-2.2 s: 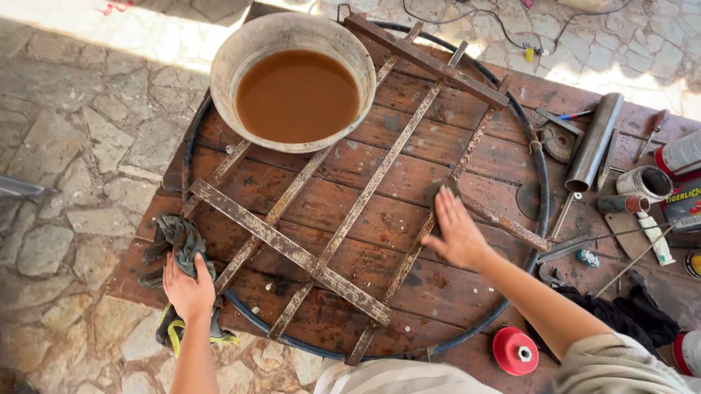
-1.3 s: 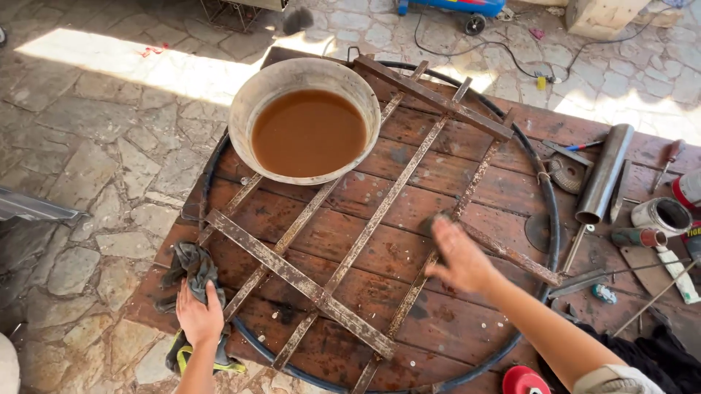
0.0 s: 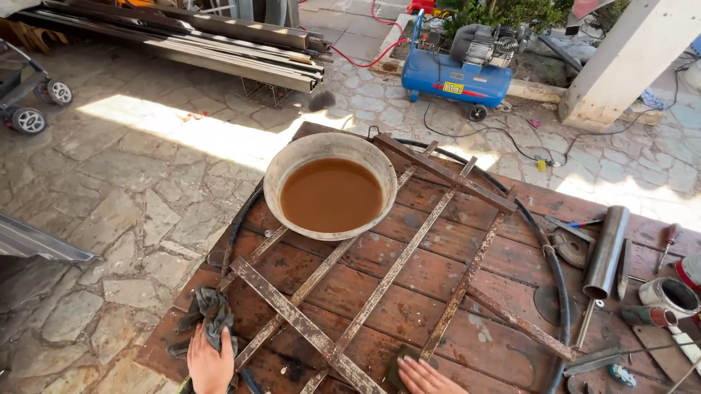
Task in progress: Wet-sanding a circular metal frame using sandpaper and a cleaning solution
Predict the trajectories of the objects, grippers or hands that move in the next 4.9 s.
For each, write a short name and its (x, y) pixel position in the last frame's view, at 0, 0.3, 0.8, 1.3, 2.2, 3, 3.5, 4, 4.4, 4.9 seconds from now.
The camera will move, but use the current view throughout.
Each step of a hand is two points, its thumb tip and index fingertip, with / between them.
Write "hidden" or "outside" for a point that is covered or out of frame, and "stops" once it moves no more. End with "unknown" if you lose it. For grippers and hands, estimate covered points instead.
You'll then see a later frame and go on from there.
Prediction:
dark sandpaper sheet: (405, 366) (398, 373) (395, 368) (409, 358) (460, 287) (426, 335) (414, 355) (470, 297) (523, 342) (543, 373)
grey rag with yellow-green trim: (208, 326) (208, 329) (208, 328) (208, 328) (208, 333) (211, 337) (208, 340) (208, 330) (185, 344) (400, 356)
left hand: (225, 328)/(205, 320) (224, 327)/(204, 321) (224, 328)/(206, 321) (224, 328)/(206, 321) (222, 330)/(203, 326) (222, 329)/(201, 326) (221, 330)/(201, 329) (216, 325)/(201, 324) (158, 328)/(148, 358) (455, 369)/(441, 332)
right hand: outside/(405, 356) outside/(392, 369) outside/(391, 367) outside/(410, 343) (436, 341)/(444, 294) outside/(423, 336) outside/(416, 343) (466, 313)/(468, 285) (558, 347)/(529, 328) (580, 382)/(549, 365)

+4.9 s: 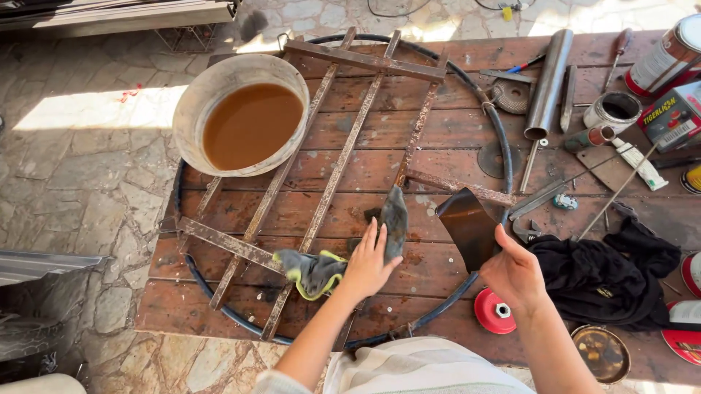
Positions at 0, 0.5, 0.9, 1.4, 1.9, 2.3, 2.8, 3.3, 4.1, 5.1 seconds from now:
dark sandpaper sheet: (471, 228) (482, 233) (484, 227) (490, 228) (493, 232) (513, 229) (518, 227) (508, 212) (267, 115) (239, 74)
grey rag with yellow-green trim: (345, 254) (353, 243) (364, 232) (368, 226) (356, 262) (362, 239) (385, 193) (291, 247) (215, 298) (218, 295)
left hand: (395, 249)/(380, 221) (404, 242)/(391, 209) (404, 215)/(397, 185) (410, 218)/(401, 186) (393, 282)/(381, 257) (374, 208)/(365, 228) (416, 179)/(408, 160) (254, 242)/(264, 236) (172, 293)/(159, 302) (177, 292)/(167, 299)
right hand: (503, 224)/(475, 219) (511, 242)/(483, 226) (508, 236)/(481, 219) (516, 235)/(497, 213) (521, 242)/(493, 226) (539, 240)/(511, 220) (558, 230)/(523, 212) (546, 213)/(513, 193) (265, 127)/(274, 108) (233, 84)/(251, 62)

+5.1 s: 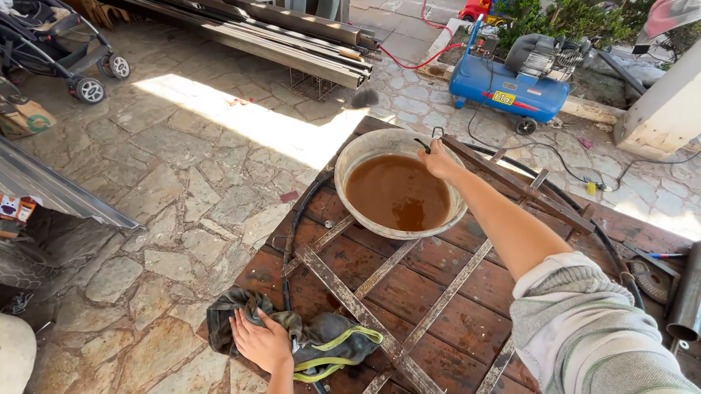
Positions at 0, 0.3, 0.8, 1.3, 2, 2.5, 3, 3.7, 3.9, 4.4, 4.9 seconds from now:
dark sandpaper sheet: (424, 146) (417, 203) (442, 156) (455, 196) (499, 368) outside outside outside (480, 389) outside outside
right hand: (418, 151)/(435, 140) (411, 199)/(426, 182) (454, 144)/(434, 145) (474, 194)/(455, 191) outside/(505, 363) outside outside outside outside outside outside

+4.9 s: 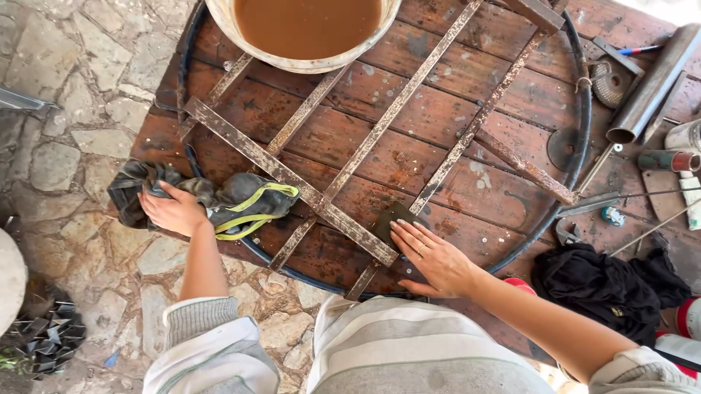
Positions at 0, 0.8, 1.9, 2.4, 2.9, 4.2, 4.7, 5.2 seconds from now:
dark sandpaper sheet: (398, 228) (397, 211) (411, 209) (398, 219) (418, 182) (421, 189) (407, 200) (469, 140)
right hand: (395, 285)/(390, 233) (395, 289)/(390, 226) (402, 271)/(401, 220) (405, 262)/(403, 220) (410, 243)/(414, 195) (411, 258)/(410, 204) (409, 249)/(412, 198) (433, 189)/(453, 149)

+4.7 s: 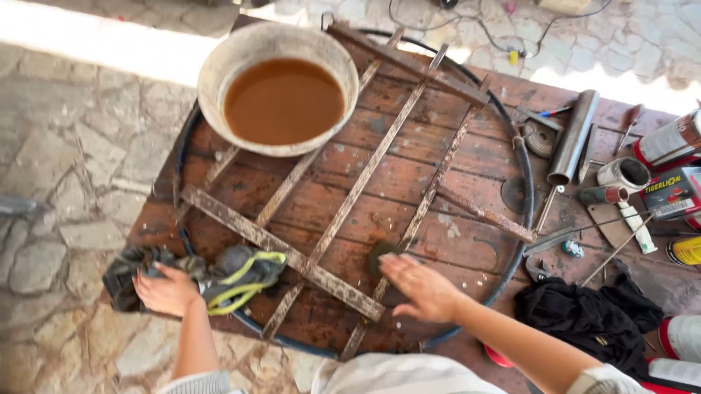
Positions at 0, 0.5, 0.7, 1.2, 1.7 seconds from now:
dark sandpaper sheet: (384, 260) (429, 202) (402, 255) (437, 191) (417, 207)
right hand: (393, 307)/(388, 258) (406, 247)/(418, 211) (399, 292)/(398, 245) (410, 240)/(424, 201) (407, 244)/(416, 200)

